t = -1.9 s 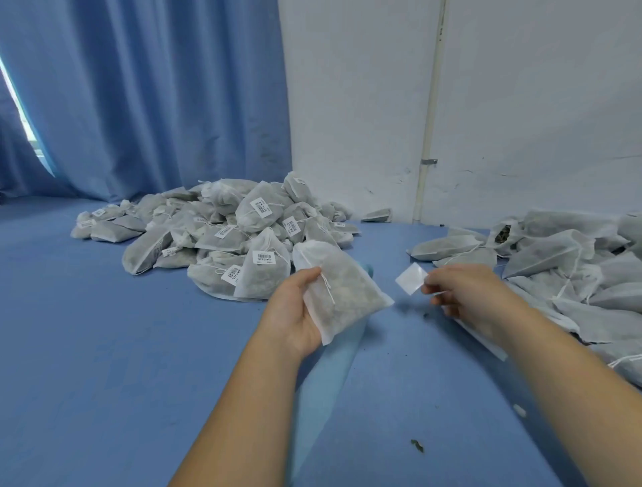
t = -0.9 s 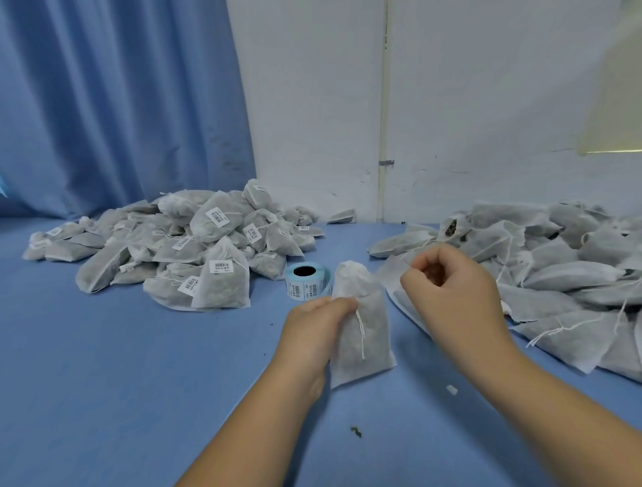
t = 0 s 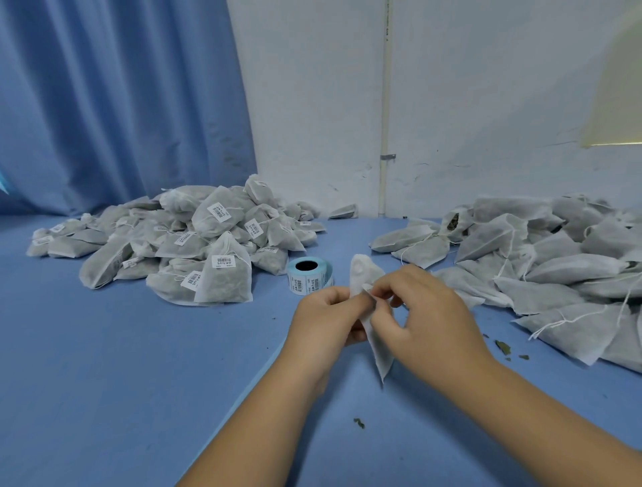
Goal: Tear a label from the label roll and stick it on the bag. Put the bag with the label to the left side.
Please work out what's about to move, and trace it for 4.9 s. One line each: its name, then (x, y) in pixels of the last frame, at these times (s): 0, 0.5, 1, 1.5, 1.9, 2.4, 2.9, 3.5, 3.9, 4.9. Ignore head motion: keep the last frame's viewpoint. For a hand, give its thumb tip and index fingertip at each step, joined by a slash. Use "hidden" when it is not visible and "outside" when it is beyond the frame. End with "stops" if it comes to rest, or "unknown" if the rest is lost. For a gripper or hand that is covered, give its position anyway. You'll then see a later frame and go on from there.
white mesh herb bag: (372, 316) (372, 314) (374, 316) (390, 322) (338, 287) (290, 250) (219, 179) stops
white barcode label: (368, 289) (362, 308) (367, 293) (381, 294) (314, 259) (260, 232) hidden hidden hidden hidden
white mesh herb bag: (576, 330) (576, 330) (576, 330) (576, 330) (576, 330) (576, 330) (576, 330) (576, 330) (576, 330) (527, 298)
left hand: (372, 302)/(377, 305) (357, 298)/(376, 301) (364, 289)/(380, 293) (377, 296)/(380, 304) (312, 267)/(329, 267) (255, 272)/(265, 267) (267, 266)/(276, 263) (389, 311)/(401, 309) (439, 345)/(462, 338) (449, 306)/(462, 303)
right hand: (378, 305)/(371, 299) (367, 320)/(364, 306) (367, 288)/(385, 263) (387, 276)/(376, 296) (345, 299)/(341, 304) (283, 250)/(291, 257) (259, 215)/(257, 218) (416, 315)/(392, 316) (565, 340)/(551, 345) (522, 321)/(555, 342)

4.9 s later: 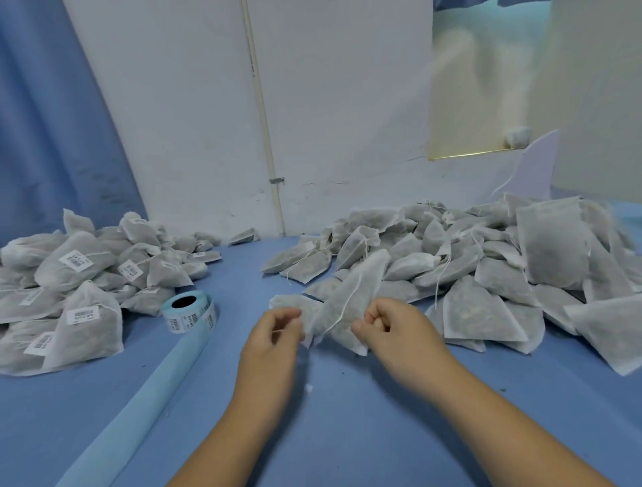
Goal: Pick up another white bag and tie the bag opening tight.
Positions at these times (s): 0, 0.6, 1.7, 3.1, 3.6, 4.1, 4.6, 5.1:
white mesh herb bag: (352, 301) (302, 344) (303, 328) (308, 381) (305, 369) (259, 381) (279, 383) (300, 385)
left hand: (295, 320)/(303, 315) (304, 308)/(319, 328) (312, 320)/(308, 328) (341, 338)/(344, 361) (317, 321)/(338, 324) (324, 347)/(331, 354) (337, 348)/(348, 369) (323, 339)/(327, 356)
right hand: (351, 321)/(370, 335) (328, 353)/(332, 365) (369, 314)/(366, 317) (357, 332)/(358, 335) (337, 340)/(345, 348) (332, 344)/(329, 351) (341, 337)/(339, 342) (333, 339)/(330, 345)

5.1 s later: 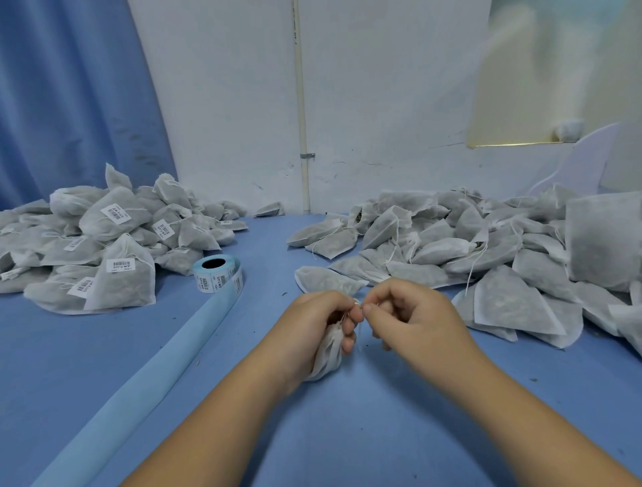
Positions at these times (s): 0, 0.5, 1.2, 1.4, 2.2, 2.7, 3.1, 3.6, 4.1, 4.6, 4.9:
white mesh herb bag: (325, 351) (328, 361) hidden hidden (321, 376) (321, 373) (319, 374) (318, 365) stops
left hand: (356, 307)/(359, 324) (364, 323)/(366, 343) (368, 322)/(374, 342) (370, 321)/(375, 335) (391, 355)/(378, 354) (385, 343)/(368, 343) (372, 341)/(367, 352) (361, 318)/(355, 333) (358, 314)/(353, 330) stops
right hand: (364, 309)/(363, 313) (364, 331)/(369, 332) (378, 339)/(373, 338) (378, 338)/(377, 337) (389, 353)/(379, 353) (385, 351)/(377, 350) (385, 348)/(380, 347) (364, 323)/(369, 314) (368, 324)/(352, 325) (366, 324)/(361, 333) (366, 322)/(366, 335)

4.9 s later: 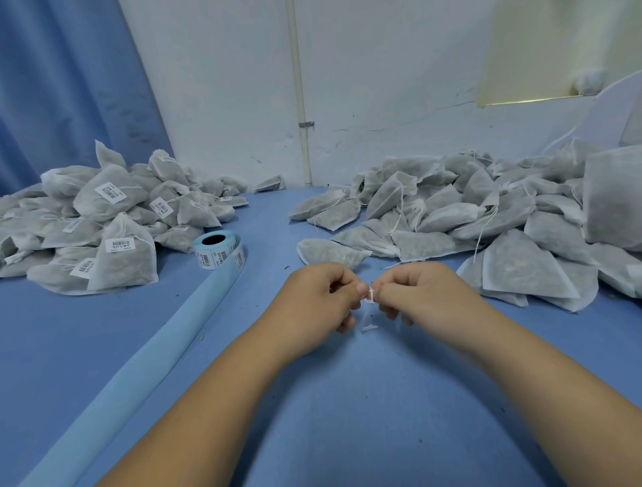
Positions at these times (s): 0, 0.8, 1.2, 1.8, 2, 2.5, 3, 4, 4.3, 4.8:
white mesh herb bag: (324, 338) (331, 332) (320, 337) (266, 319) (260, 319) (291, 312) (320, 305) (351, 294) (343, 285) (311, 277)
left hand: (360, 284)/(359, 300) (362, 293)/(364, 309) (358, 297)/(361, 310) (364, 292)/(363, 304) (362, 292)/(357, 304) (353, 289)/(349, 301) (344, 317)/(344, 291) (349, 247)/(381, 269) (366, 259)/(374, 266) (308, 256)/(313, 262)
right hand: (368, 292)/(369, 304) (367, 298)/(368, 308) (367, 298)/(373, 300) (370, 301)/(371, 309) (382, 293)/(381, 298) (404, 282)/(412, 291) (429, 254)/(434, 268) (369, 290)/(368, 292) (368, 291)/(347, 276) (353, 294)/(324, 264)

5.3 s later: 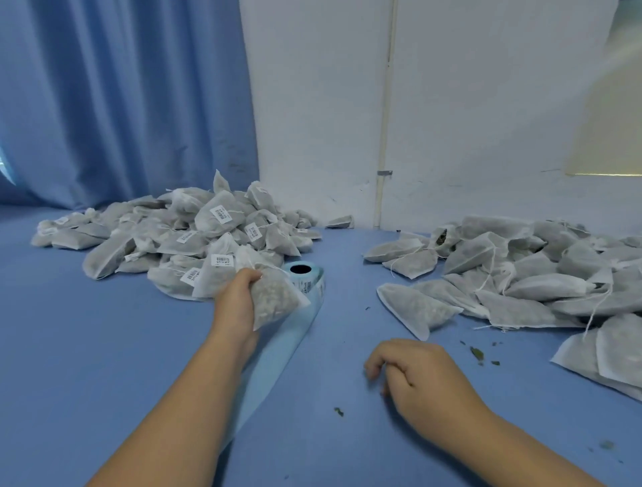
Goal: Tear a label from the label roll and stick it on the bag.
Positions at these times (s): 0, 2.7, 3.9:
white mesh herb bag: (273, 293) (238, 334) (245, 333)
left hand: (262, 277)/(268, 279) (243, 310)/(248, 333) (240, 309)/(233, 310)
right hand: (393, 367)/(369, 379) (279, 330)/(290, 332) (265, 335)/(268, 344)

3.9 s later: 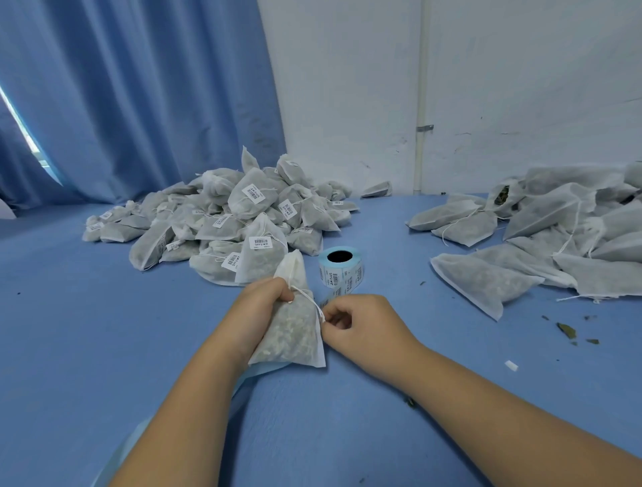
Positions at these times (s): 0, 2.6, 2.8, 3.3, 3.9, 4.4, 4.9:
white mesh herb bag: (293, 319) (296, 323) (296, 321) (296, 318) (462, 304) (508, 350) (511, 359)
white barcode label: hidden hidden (327, 320) (373, 335) (572, 285) (560, 301) (547, 318)
blue label roll with trailing backing strip: (340, 267) (339, 268) (338, 268) (340, 269) (353, 270) stops
left hand: (285, 294)/(279, 296) (295, 297)/(296, 303) (294, 303)/(298, 312) (292, 295)/(297, 301) (456, 277)/(466, 268) (492, 323)/(497, 308) (514, 337)/(509, 317)
right hand: (315, 321)/(319, 330) (320, 325)/(327, 330) (327, 326)/(331, 329) (388, 341)/(394, 347) (578, 308)/(594, 313) (579, 322)/(590, 325) (550, 335)/(566, 336)

